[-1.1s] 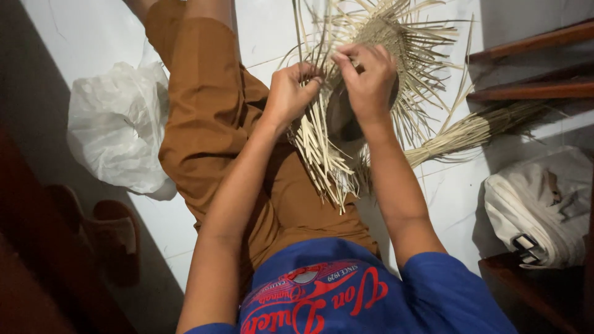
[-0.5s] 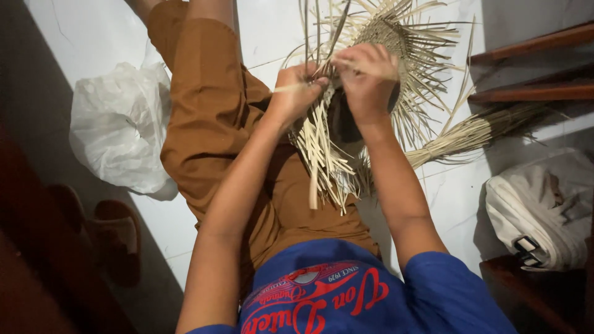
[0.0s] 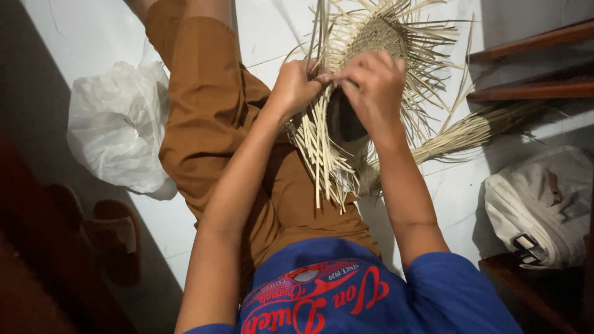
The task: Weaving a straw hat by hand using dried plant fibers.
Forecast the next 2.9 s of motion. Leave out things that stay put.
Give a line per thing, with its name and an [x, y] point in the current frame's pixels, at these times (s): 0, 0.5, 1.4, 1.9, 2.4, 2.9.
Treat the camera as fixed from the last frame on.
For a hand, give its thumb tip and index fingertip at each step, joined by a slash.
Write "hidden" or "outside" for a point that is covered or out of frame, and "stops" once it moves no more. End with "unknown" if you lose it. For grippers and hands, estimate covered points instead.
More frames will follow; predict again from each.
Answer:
partly woven straw hat on a dark wooden mold: [355, 97] [355, 95] [361, 91] [360, 88] [361, 87] [361, 81]
left hand: [327, 76]/[327, 81] [334, 73]/[318, 80] [283, 89]/[293, 106] [318, 89]/[316, 74] [320, 86]/[313, 80] [319, 86]/[311, 72]
right hand: [336, 69]/[339, 73] [354, 36]/[356, 40] [388, 114]/[395, 110] [384, 102]/[387, 102] [389, 93]/[400, 94] [384, 94]/[398, 91]

